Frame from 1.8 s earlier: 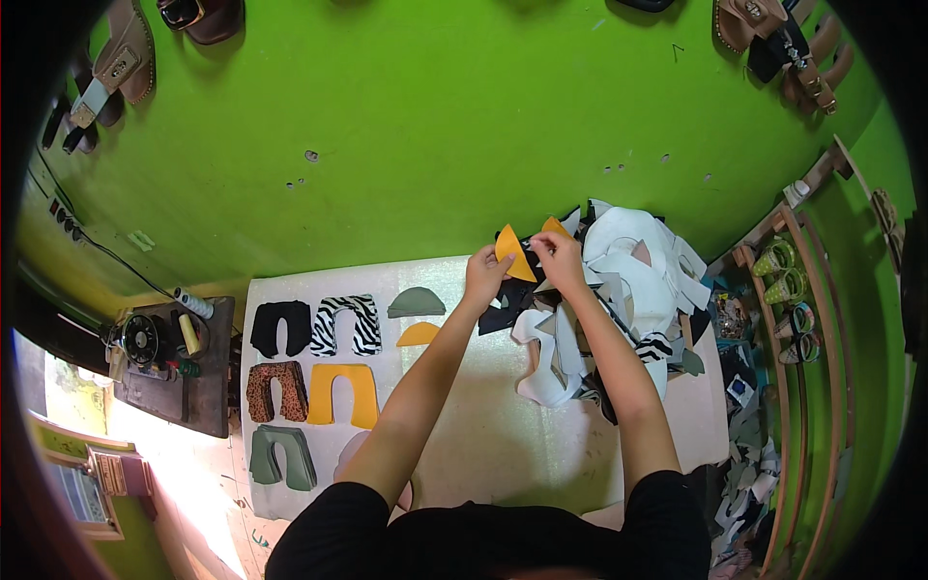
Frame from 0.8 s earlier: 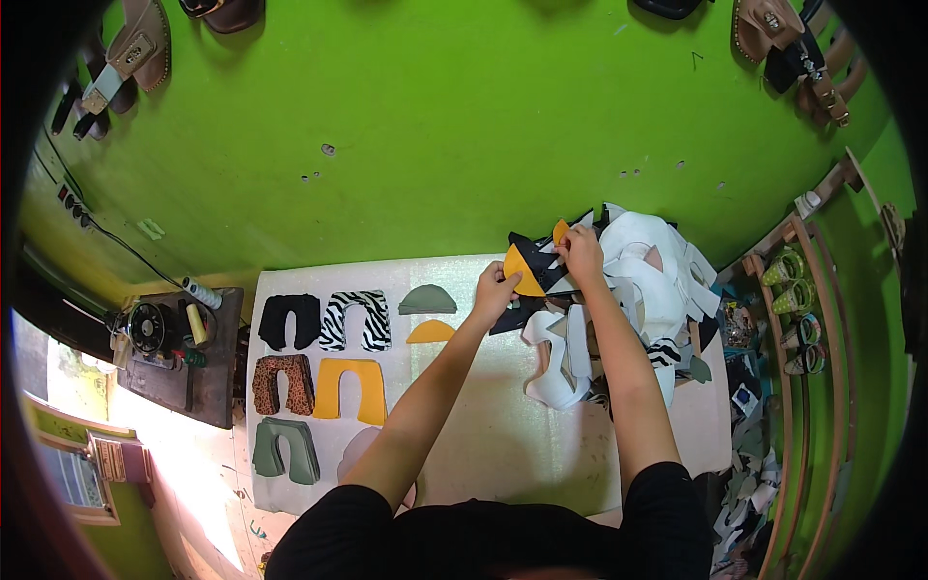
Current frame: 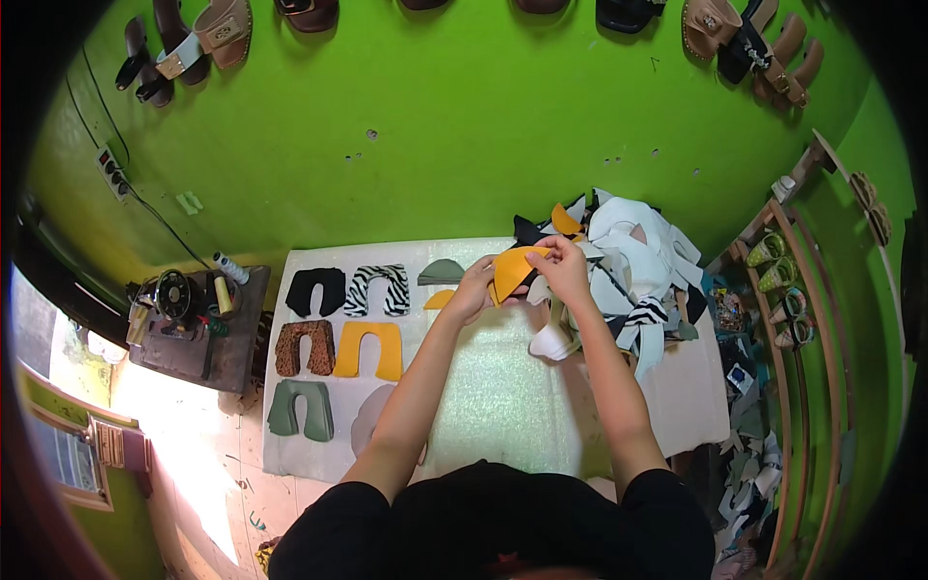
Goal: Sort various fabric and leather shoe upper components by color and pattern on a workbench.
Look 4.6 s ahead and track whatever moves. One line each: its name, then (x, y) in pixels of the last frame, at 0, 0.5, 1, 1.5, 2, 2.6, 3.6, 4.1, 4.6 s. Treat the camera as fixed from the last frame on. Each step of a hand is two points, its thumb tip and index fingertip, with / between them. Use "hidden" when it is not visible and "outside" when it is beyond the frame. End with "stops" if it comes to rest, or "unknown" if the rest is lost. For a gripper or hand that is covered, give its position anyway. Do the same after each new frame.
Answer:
yellow half-moon leather piece: (500, 278) (480, 326) (477, 335) (480, 338) (461, 325) (447, 301) hidden hidden hidden
yellow half-moon leather piece: (513, 268) (488, 318) (482, 329) (482, 336) (460, 321) (446, 298) stops
yellow half-moon leather piece: (564, 220) (564, 220) (564, 220) (564, 220) (564, 220) (564, 220) (564, 220) (559, 217) (538, 222)
left hand: (496, 260)/(510, 258) (475, 295)/(498, 300) (475, 315)/(489, 308) (475, 336)/(488, 324) (437, 329)/(440, 327) (426, 305)/(428, 301) (487, 304)/(472, 276) (556, 303)/(559, 279) (535, 273)/(527, 249)
right hand: (528, 257)/(533, 251) (505, 300)/(512, 291) (497, 311)/(504, 304) (496, 330)/(499, 319) (483, 322)/(487, 321) (465, 305)/(470, 301) (522, 251)/(530, 234) (559, 220)/(564, 202) (547, 207)/(553, 205)

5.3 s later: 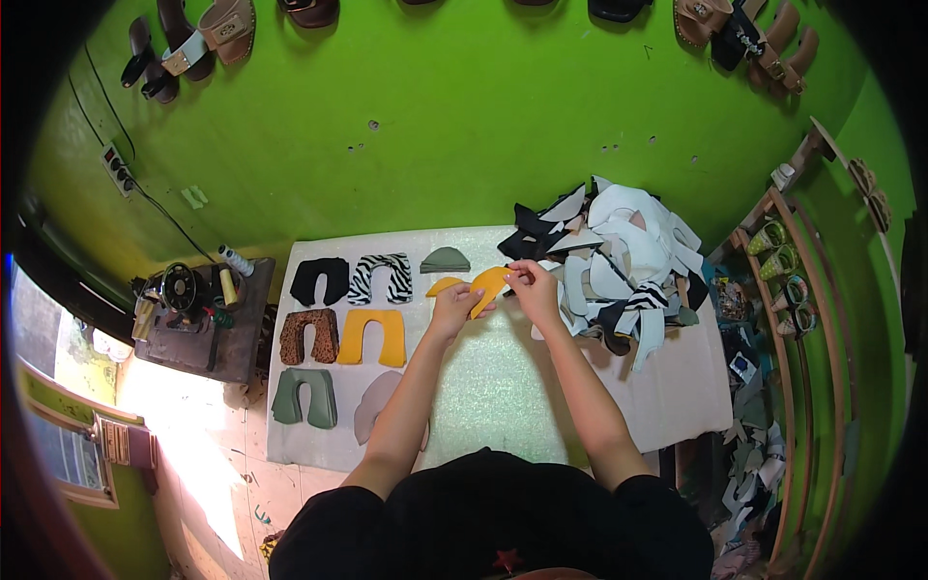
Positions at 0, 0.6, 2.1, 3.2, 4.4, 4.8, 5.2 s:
yellow half-moon leather piece: (489, 287) (471, 318) (513, 260) (450, 315) (451, 290) hidden hidden
yellow half-moon leather piece: hidden hidden (546, 230) (450, 310) (450, 287) stops
left hand: (481, 288)/(485, 289) (455, 321)/(454, 320) (499, 265)/(510, 257) (444, 317)/(447, 313) (445, 304)/(449, 297) (484, 301)/(480, 288) (553, 280)/(551, 270)
right hand: (508, 275)/(511, 270) (488, 317)/(495, 314) (570, 228)/(568, 228) (464, 318)/(468, 302) (468, 295)/(476, 281) (591, 268)/(601, 254) (619, 281)/(624, 272)

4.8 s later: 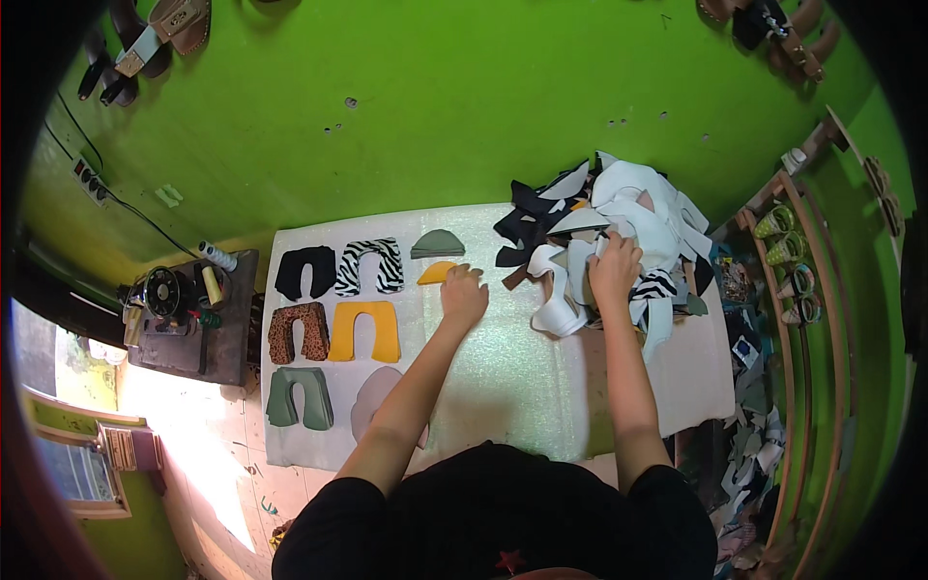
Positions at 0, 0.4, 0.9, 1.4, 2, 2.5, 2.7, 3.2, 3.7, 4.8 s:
black half-moon leather piece: hidden hidden (626, 251) (637, 261) (584, 298) (502, 347) (494, 361) (454, 359) (453, 323) (445, 310)
black half-moon leather piece: hidden hidden hidden (566, 209) (520, 303) (491, 334) (488, 344) (459, 349) (460, 321) hidden
left hand: (482, 287)/(477, 273) (556, 266)/(555, 255) (587, 254)/(580, 235) (569, 231)/(567, 216) (504, 293)/(514, 299) (491, 347)/(495, 332) (484, 352)/(486, 334) (439, 355)/(439, 343) (433, 333)/(431, 316) (460, 333)/(451, 312)
right hand: (597, 253)/(608, 239) (626, 267)/(632, 258) (627, 267)/(627, 257) (631, 268)/(634, 260) (585, 311)/(586, 293) (521, 343)/(530, 318) (507, 356)/(518, 329) (491, 354)/(494, 332) (487, 327)/(490, 310) (498, 288)/(505, 262)

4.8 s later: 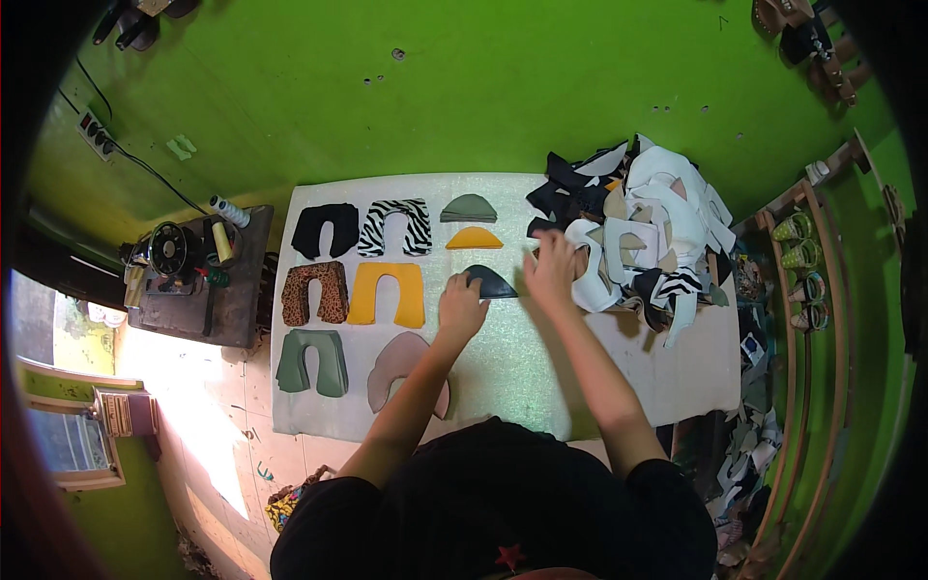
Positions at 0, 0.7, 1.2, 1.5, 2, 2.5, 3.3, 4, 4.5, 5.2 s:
leopard-print U-shaped upper: hidden (605, 180) (628, 203) (626, 208) (626, 210) (629, 227) (664, 293) (540, 344) (517, 352) (496, 349)
leopard-print U-shaped upper: hidden hidden (572, 214) (569, 215) (559, 216) (582, 195) (566, 219) (516, 345) (505, 361) (492, 356)
left hand: (486, 301)/(478, 279) (542, 263)/(543, 243) (561, 218)/(565, 207) (564, 223)/(565, 216) (551, 221)/(547, 213) (580, 203)/(581, 199) (567, 219)/(570, 192) (510, 334)/(516, 291) (471, 325)/(507, 319) (494, 362)/(504, 342)
right hand: (530, 258)/(540, 232) (608, 184)/(604, 176) (655, 192)/(650, 172) (655, 197)/(653, 182) (660, 203)/(654, 189) (648, 204)/(652, 207) (675, 267)/(687, 248) (563, 318)/(563, 297) (530, 329)/(527, 311) (517, 343)/(509, 341)

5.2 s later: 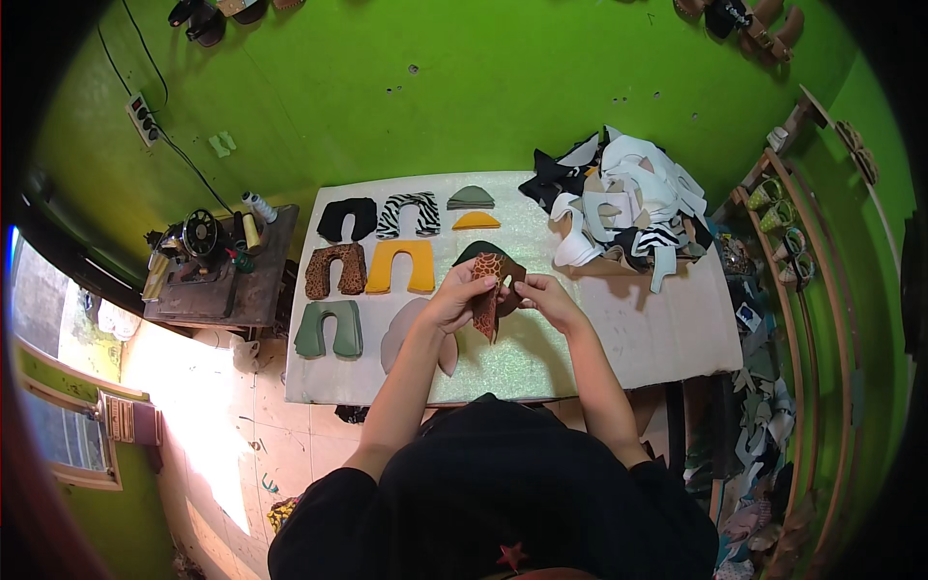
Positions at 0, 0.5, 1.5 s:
leopard-print U-shaped upper: (496, 284) (466, 285) (396, 298)
leopard-print U-shaped upper: (493, 291) (463, 291) (393, 303)
left hand: (493, 279)/(501, 267) (438, 269)/(465, 261) (383, 290)/(390, 280)
right hand: (514, 287)/(508, 290) (495, 273)/(477, 278) (421, 292)/(402, 298)

